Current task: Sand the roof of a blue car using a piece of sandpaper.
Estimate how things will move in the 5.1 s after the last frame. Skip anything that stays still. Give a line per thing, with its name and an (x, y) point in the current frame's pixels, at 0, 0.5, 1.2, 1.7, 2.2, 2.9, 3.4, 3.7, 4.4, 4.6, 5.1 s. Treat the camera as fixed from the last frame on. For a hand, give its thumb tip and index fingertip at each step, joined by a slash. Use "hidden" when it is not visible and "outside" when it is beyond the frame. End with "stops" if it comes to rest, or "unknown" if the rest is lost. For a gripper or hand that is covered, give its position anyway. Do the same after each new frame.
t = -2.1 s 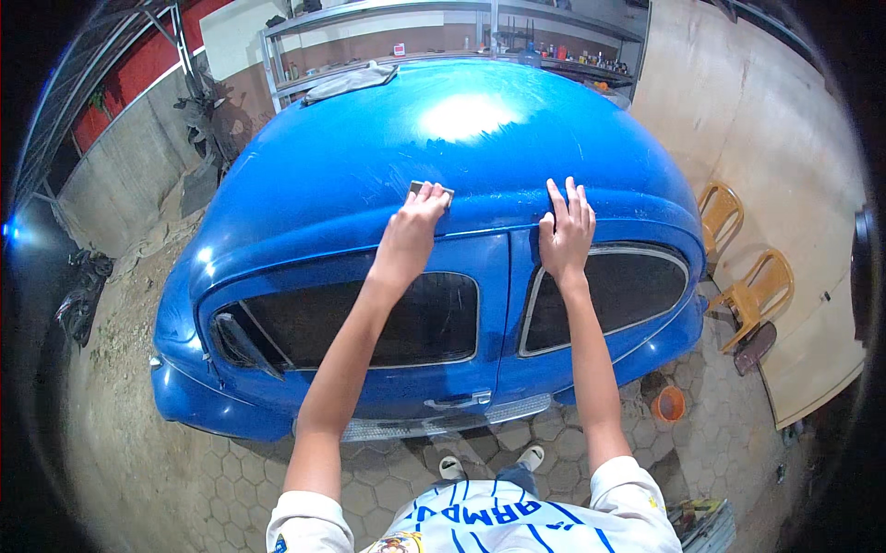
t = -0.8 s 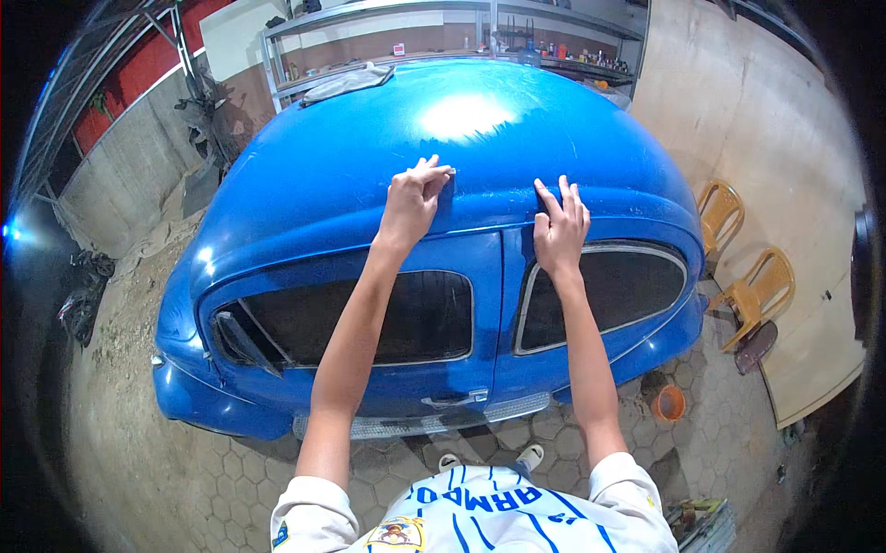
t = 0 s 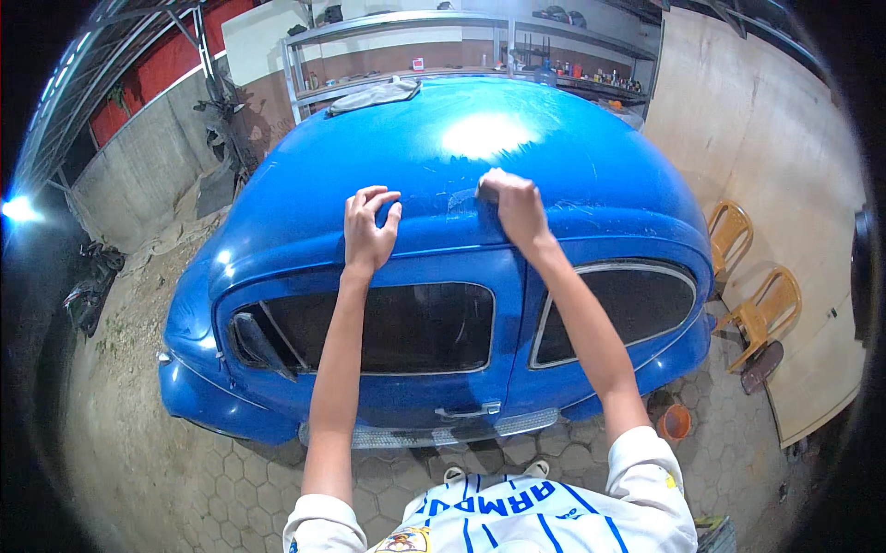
small gray piece of sandpaper: (487, 191) (494, 186) (503, 179) (492, 191) (479, 203) (552, 153) (535, 159) (542, 164) (535, 164) (539, 165) (524, 140)
left hand: (395, 205)/(396, 197) (397, 203)/(397, 193) (395, 215)/(392, 204) (400, 217)/(392, 193) (421, 199)/(413, 168) (425, 196)/(416, 166) stops
right hand: (496, 189)/(484, 183) (553, 143)/(547, 141) (498, 202)/(488, 191) (489, 218)/(475, 197) (477, 225)/(464, 210) (550, 161)/(544, 160) (544, 162)/(534, 147) (535, 159)/(526, 138) (547, 172)/(534, 162) (524, 175)/(527, 162) (490, 156)/(514, 136)

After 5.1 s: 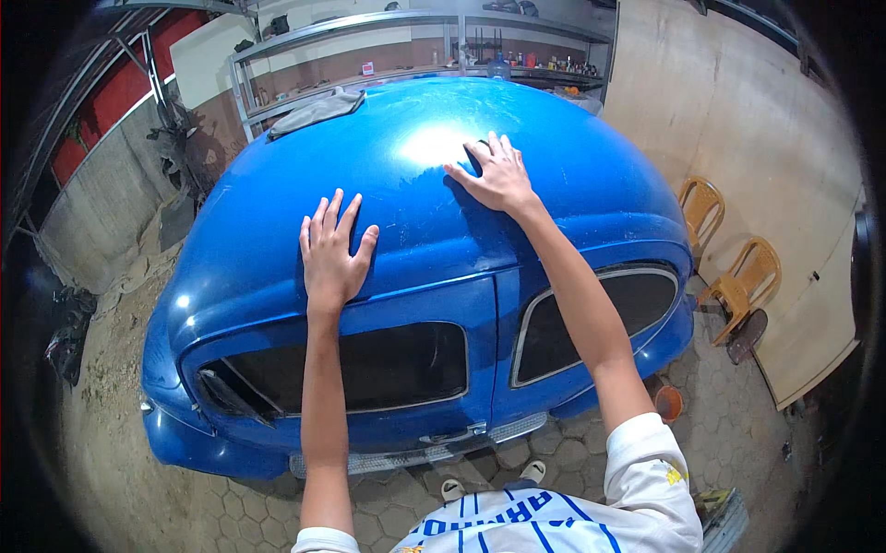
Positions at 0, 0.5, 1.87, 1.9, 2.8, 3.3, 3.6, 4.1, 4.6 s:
small gray piece of sandpaper: (479, 149) (500, 182) (505, 193) (509, 198) (573, 204) (608, 212) (625, 204) (646, 193) (638, 210)
left hand: (374, 230)/(355, 197) (372, 229)/(353, 198) (371, 233)/(352, 200) (370, 234)/(351, 201) (501, 226)/(485, 182) (560, 225)/(548, 188) (592, 232)/(580, 197) (598, 227)/(589, 190) (572, 240)/(558, 198)
right hand: (442, 173)/(468, 145) (437, 228)/(475, 174) (452, 219)/(488, 170) (449, 235)/(483, 180) (520, 245)/(547, 193) (569, 257)/(584, 207) (609, 195)/(619, 171) (617, 207)/(625, 179) (621, 259)/(616, 211)

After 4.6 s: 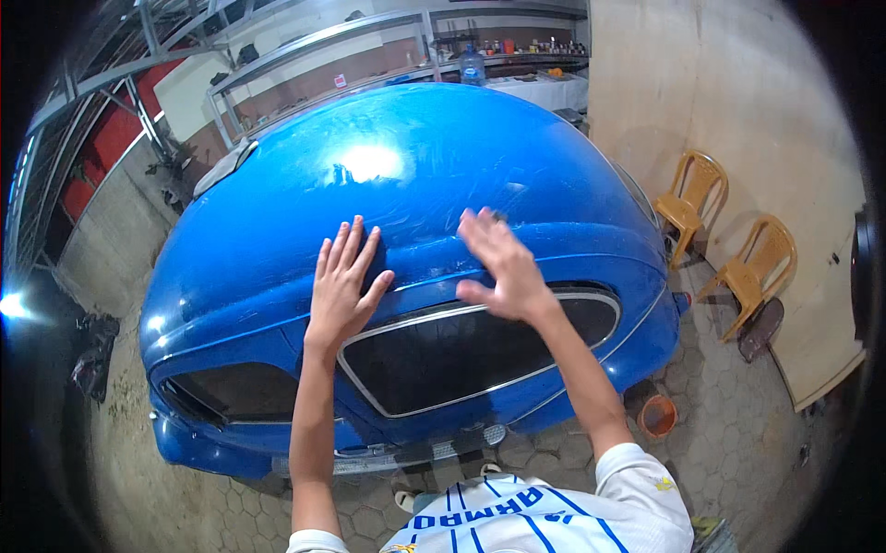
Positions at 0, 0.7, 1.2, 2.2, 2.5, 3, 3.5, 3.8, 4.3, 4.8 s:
small gray piece of sandpaper: (493, 220) (362, 284) (380, 282) (292, 303) (287, 300) (235, 312) (207, 325) (221, 320) (219, 307) (210, 300)
left hand: (391, 273)/(374, 228) (255, 294)/(241, 267) (234, 314)/(223, 282) (219, 324)/(216, 295) (207, 328)/(206, 300) (193, 333)/(195, 302) (181, 345)/(191, 305) (172, 350)/(183, 308) (180, 351)/(187, 309) (176, 343)/(188, 300)
right hand: (455, 292)/(467, 225) (393, 344)/(365, 288) (402, 308)/(378, 278) (322, 365)/(299, 309) (311, 373)/(294, 312) (251, 379)/(242, 325) (215, 383)/(215, 335) (231, 371)/(232, 326) (220, 360)/(227, 315) (203, 329)/(223, 305)

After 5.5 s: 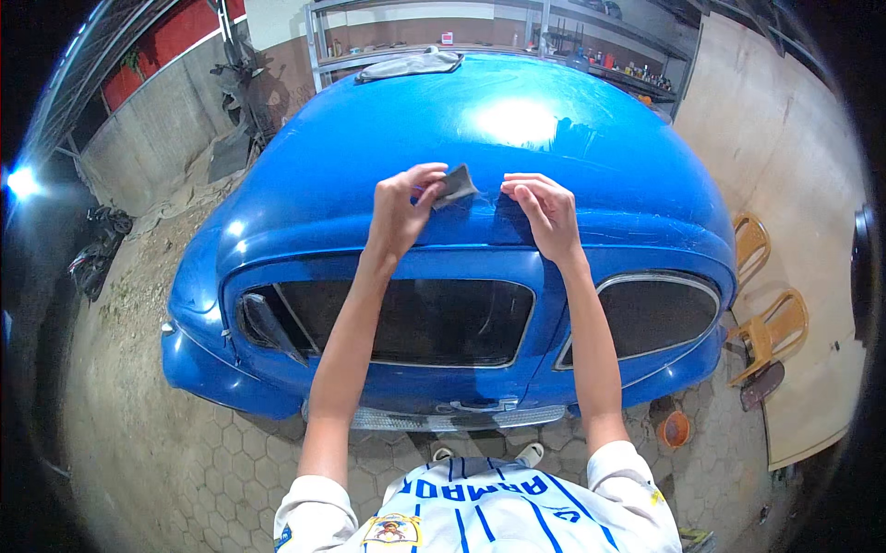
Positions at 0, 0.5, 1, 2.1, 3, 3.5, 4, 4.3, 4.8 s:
small gray piece of sandpaper: (454, 185) (395, 181) (411, 182) (391, 163) (407, 139) (413, 122) (427, 117) (485, 147) (569, 180)
left hand: (442, 184)/(445, 166) (387, 207)/(399, 181) (407, 200)/(425, 189) (402, 172)/(408, 161) (422, 146)/(423, 133) (418, 119)/(417, 118) (429, 115)/(430, 115) (487, 143)/(489, 137) (588, 184)/(587, 175)
right hand: (517, 187)/(506, 187) (513, 192)/(506, 189) (512, 200)/(508, 197) (520, 200)/(516, 195) (577, 195)/(576, 192) (577, 191)/(575, 193) (663, 198)/(662, 203) (662, 209)/(661, 212) (649, 212)/(651, 213)

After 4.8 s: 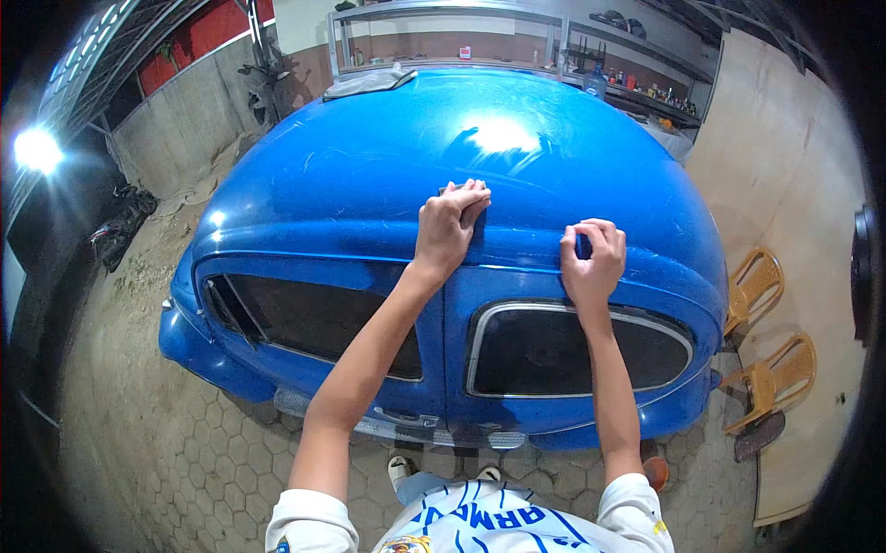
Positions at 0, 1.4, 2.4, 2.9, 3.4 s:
small gray piece of sandpaper: (462, 194) (357, 146) (386, 134) (431, 103) (485, 140)
left hand: (485, 197)/(487, 187) (331, 178)/(319, 153) (331, 186)/(323, 158) stops
right hand: (571, 230)/(576, 232) (338, 194)/(361, 139) (374, 136)/(387, 113) (435, 116)/(432, 114) (478, 155)/(474, 150)

